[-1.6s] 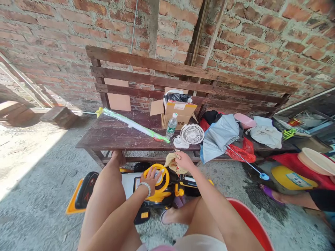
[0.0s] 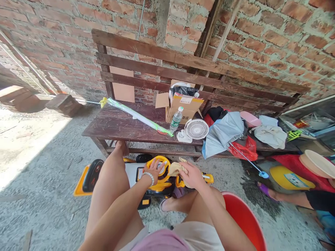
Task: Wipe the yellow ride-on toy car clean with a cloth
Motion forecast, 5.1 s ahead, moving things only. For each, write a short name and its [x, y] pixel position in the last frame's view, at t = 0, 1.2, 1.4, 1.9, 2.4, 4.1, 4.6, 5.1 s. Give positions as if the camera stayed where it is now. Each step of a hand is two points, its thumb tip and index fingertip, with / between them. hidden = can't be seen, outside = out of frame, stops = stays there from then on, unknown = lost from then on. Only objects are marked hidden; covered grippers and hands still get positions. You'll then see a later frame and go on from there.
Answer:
pale yellow patterned cloth: [177, 168] [194, 182] [188, 183] [191, 182] [194, 185] [199, 175] stops
left hand: [164, 183]/[165, 162] [155, 184]/[163, 164] [154, 183]/[163, 164] [164, 182]/[165, 161] [162, 180]/[164, 164] [156, 180]/[163, 163] stops
right hand: [181, 171]/[177, 164] [192, 182]/[196, 174] [187, 185]/[189, 173] [190, 187]/[188, 182] [195, 183]/[194, 179] [192, 172]/[193, 169] unknown

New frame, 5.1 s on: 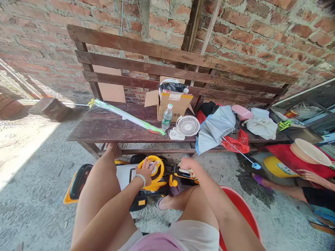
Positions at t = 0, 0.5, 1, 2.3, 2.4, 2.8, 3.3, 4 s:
pale yellow patterned cloth: [192, 174] [196, 176] [200, 178] [203, 175] [207, 173] [203, 177] [212, 178] [192, 175]
right hand: [183, 169]/[183, 168] [188, 168]/[189, 168] [195, 172]/[195, 171] [211, 172]/[211, 169] [210, 169]/[210, 166] [202, 170]/[201, 166] [209, 169]/[210, 168] [186, 179]/[187, 175]

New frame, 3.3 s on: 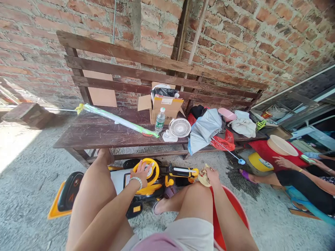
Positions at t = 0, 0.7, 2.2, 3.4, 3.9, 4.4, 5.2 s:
pale yellow patterned cloth: [204, 177] [187, 176] [174, 182] hidden hidden [188, 179] [171, 183]
right hand: [201, 169]/[202, 168] [181, 181]/[182, 176] [173, 190]/[170, 184] unknown

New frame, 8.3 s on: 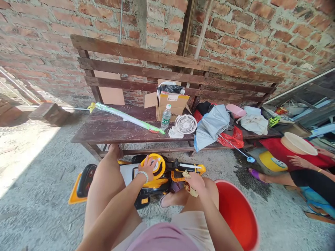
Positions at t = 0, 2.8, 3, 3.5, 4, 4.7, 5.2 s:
pale yellow patterned cloth: [190, 183] hidden [178, 161] [180, 156] [163, 158] [163, 162] [165, 169]

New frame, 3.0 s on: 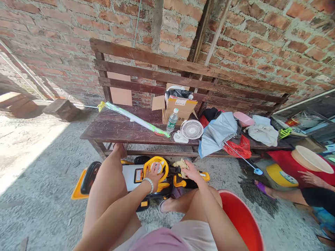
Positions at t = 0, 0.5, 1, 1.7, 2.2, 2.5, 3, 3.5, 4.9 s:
pale yellow patterned cloth: [182, 166] [184, 161] [166, 161] [166, 166] [168, 173] [167, 182] [164, 172] [160, 203] [180, 175]
left hand: [169, 190]/[171, 168] [169, 190]/[170, 168] [169, 188]/[171, 166] [166, 190]/[168, 171] [160, 193]/[164, 176] [158, 193]/[164, 172] [139, 209]/[142, 182] [158, 192]/[163, 176] [156, 192]/[163, 175]
right hand: [183, 169]/[181, 164] [185, 164]/[184, 159] [167, 165]/[164, 162] [168, 174]/[169, 166] [169, 181]/[168, 173] [169, 188]/[167, 179] [164, 171]/[161, 167] [164, 196]/[162, 190] [166, 182]/[162, 180]

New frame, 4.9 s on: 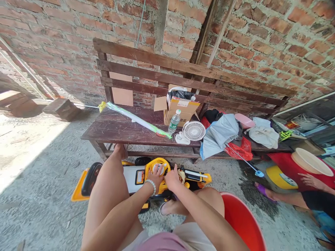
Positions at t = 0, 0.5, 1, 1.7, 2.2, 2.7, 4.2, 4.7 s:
pale yellow patterned cloth: [181, 177] [181, 174] [181, 180] [178, 172] [176, 177] [195, 157] hidden [159, 163]
left hand: [157, 194]/[164, 176] [159, 193]/[164, 177] [155, 191]/[163, 177] [169, 189]/[169, 169] [170, 191]/[171, 169] [168, 192]/[170, 171] [159, 192]/[164, 177] [153, 175]/[150, 161]
right hand: [167, 184]/[163, 182] [169, 178]/[168, 176] [169, 176]/[171, 175] [182, 176]/[180, 167] [178, 184]/[178, 171] [198, 159]/[201, 154] unknown

